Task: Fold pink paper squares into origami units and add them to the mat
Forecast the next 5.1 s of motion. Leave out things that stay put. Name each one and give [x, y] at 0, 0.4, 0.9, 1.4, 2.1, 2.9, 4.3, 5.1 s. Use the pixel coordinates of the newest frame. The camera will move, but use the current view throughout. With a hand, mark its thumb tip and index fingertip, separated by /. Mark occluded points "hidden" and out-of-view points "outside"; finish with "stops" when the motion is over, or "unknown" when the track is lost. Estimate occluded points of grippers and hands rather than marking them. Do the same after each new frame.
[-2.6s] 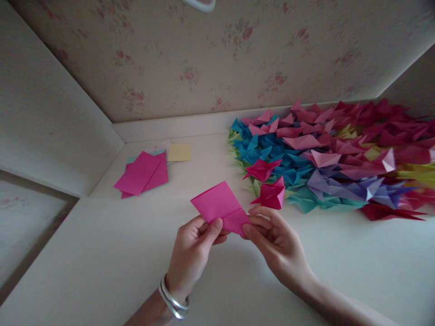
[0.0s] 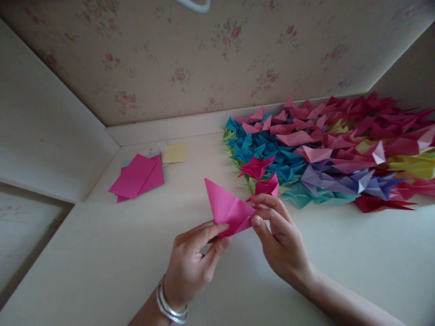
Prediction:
left hand: [228, 239]/[232, 227] [219, 230]/[225, 228] [221, 230]/[217, 208] [221, 228]/[220, 209] [222, 224]/[225, 220] [223, 231]/[220, 209] [217, 222]/[211, 205] [225, 232]/[228, 225]
right hand: [254, 216]/[250, 225] [246, 219]/[245, 227] [244, 223]/[247, 233] [248, 224]/[257, 241] [244, 219]/[254, 218] [244, 218]/[250, 223] [237, 224]/[239, 222] [245, 213]/[246, 222]

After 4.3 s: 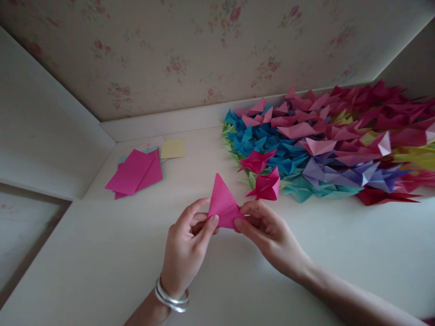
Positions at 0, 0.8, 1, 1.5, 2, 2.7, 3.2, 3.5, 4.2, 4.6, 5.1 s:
pink folded origami paper: [224, 205] [229, 206] [229, 205] [228, 206] [227, 210] [226, 214] [228, 214] [217, 207] [247, 247] [250, 252] [243, 240]
left hand: [216, 217]/[210, 201] [224, 228]/[227, 220] [222, 226]/[226, 219] [220, 226]/[225, 222] [219, 225]/[219, 219] [225, 225]/[228, 231] [225, 224]/[228, 230] [215, 214]/[217, 216] [239, 237]/[241, 254] [243, 243]/[249, 259] [234, 232]/[237, 246]
right hand: [237, 219]/[239, 217] [245, 208]/[247, 217] [246, 207]/[248, 218] [244, 212]/[248, 223] [244, 215]/[245, 213] [241, 217]/[241, 217] [228, 229]/[232, 212] [234, 220]/[232, 213] [233, 225]/[231, 232] [239, 213]/[238, 229] [254, 198]/[247, 211]

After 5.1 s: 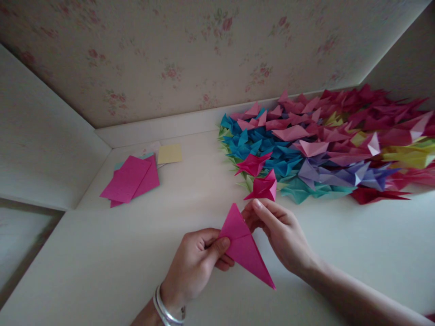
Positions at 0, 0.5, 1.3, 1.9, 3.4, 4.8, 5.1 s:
pink folded origami paper: [242, 244] [240, 250] [237, 233] [248, 236] [228, 243] [227, 231] [229, 226]
left hand: [233, 237]/[237, 251] [232, 241]/[236, 248] [225, 227]/[226, 226] [227, 226]/[231, 228] [219, 219]/[215, 210] [213, 219]/[212, 210] [233, 249]/[225, 212]
right hand: [251, 201]/[246, 215] [248, 232]/[239, 240] [246, 224]/[241, 228] [238, 237]/[239, 236] [245, 226]/[230, 226] [240, 216]/[239, 215] [246, 213]/[242, 204]

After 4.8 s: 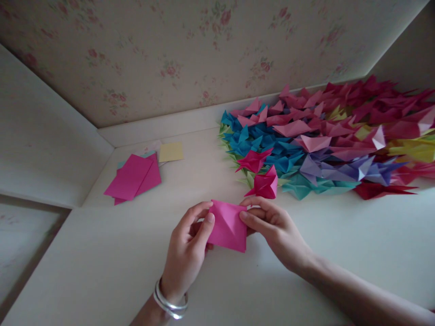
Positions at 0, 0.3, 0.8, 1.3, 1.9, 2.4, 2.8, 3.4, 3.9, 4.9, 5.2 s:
pink folded origami paper: [228, 226] [229, 222] [228, 222] [230, 228] [227, 229] [224, 230] [223, 231] [221, 232] [226, 239] [222, 233] [223, 233]
left hand: [213, 215]/[213, 206] [233, 244]/[225, 208] [217, 227]/[218, 206] [223, 232]/[223, 212] [228, 236]/[234, 221] [226, 234]/[230, 218] [226, 235]/[230, 219] [221, 233]/[227, 226] [225, 239]/[230, 233] [230, 238]/[232, 238] [230, 233]/[235, 242]
right hand: [240, 212]/[240, 211] [246, 209]/[242, 200] [249, 221]/[241, 204] [249, 221]/[240, 216] [242, 234]/[236, 229] [241, 236]/[233, 229] [241, 240]/[233, 231] [236, 252]/[227, 229] [236, 240]/[230, 237] [235, 236]/[226, 233] [236, 231]/[228, 234]

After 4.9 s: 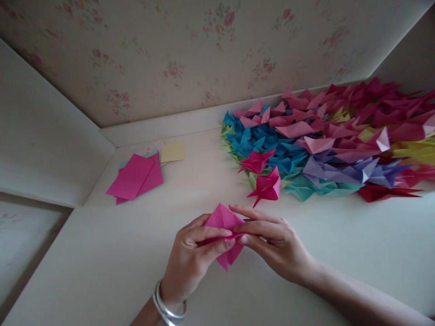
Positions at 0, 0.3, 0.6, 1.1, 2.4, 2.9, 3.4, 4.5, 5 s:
pink folded origami paper: [225, 235] [226, 234] [232, 237] [238, 237] [244, 248] [244, 253] [246, 249] [226, 237] [228, 238]
left hand: [233, 239]/[236, 239] [233, 234]/[238, 243] [230, 228]/[230, 250] [231, 232]/[239, 222] [235, 235]/[241, 218] [248, 248]/[244, 218] [238, 238]/[252, 231] [228, 226]/[229, 218] [229, 225]/[230, 222]
right hand: [238, 237]/[229, 234] [239, 233]/[231, 235] [239, 225]/[235, 230] [242, 219]/[245, 231] [237, 221]/[233, 221] [237, 225]/[236, 218] [239, 218]/[241, 213] [235, 228]/[238, 230] [235, 229]/[240, 221]

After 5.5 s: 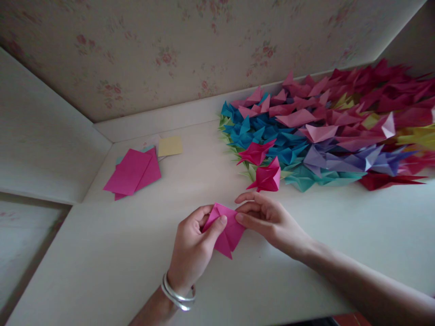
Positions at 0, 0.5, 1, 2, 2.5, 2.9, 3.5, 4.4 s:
pink folded origami paper: [226, 229] [223, 230] [223, 240] [221, 238] [227, 224] [232, 231] [236, 238] [235, 218]
left hand: [226, 216]/[228, 217] [223, 213]/[224, 213] [222, 211]/[223, 224] [218, 207]/[218, 220] [214, 208]/[223, 200] [236, 231]/[244, 235] [223, 236]/[233, 236] [227, 224]/[229, 211]
right hand: [234, 215]/[234, 206] [235, 215]/[231, 204] [237, 223]/[237, 215] [240, 218]/[227, 210] [241, 223]/[229, 218] [243, 222]/[235, 232] [252, 223]/[247, 229] [237, 224]/[236, 198]

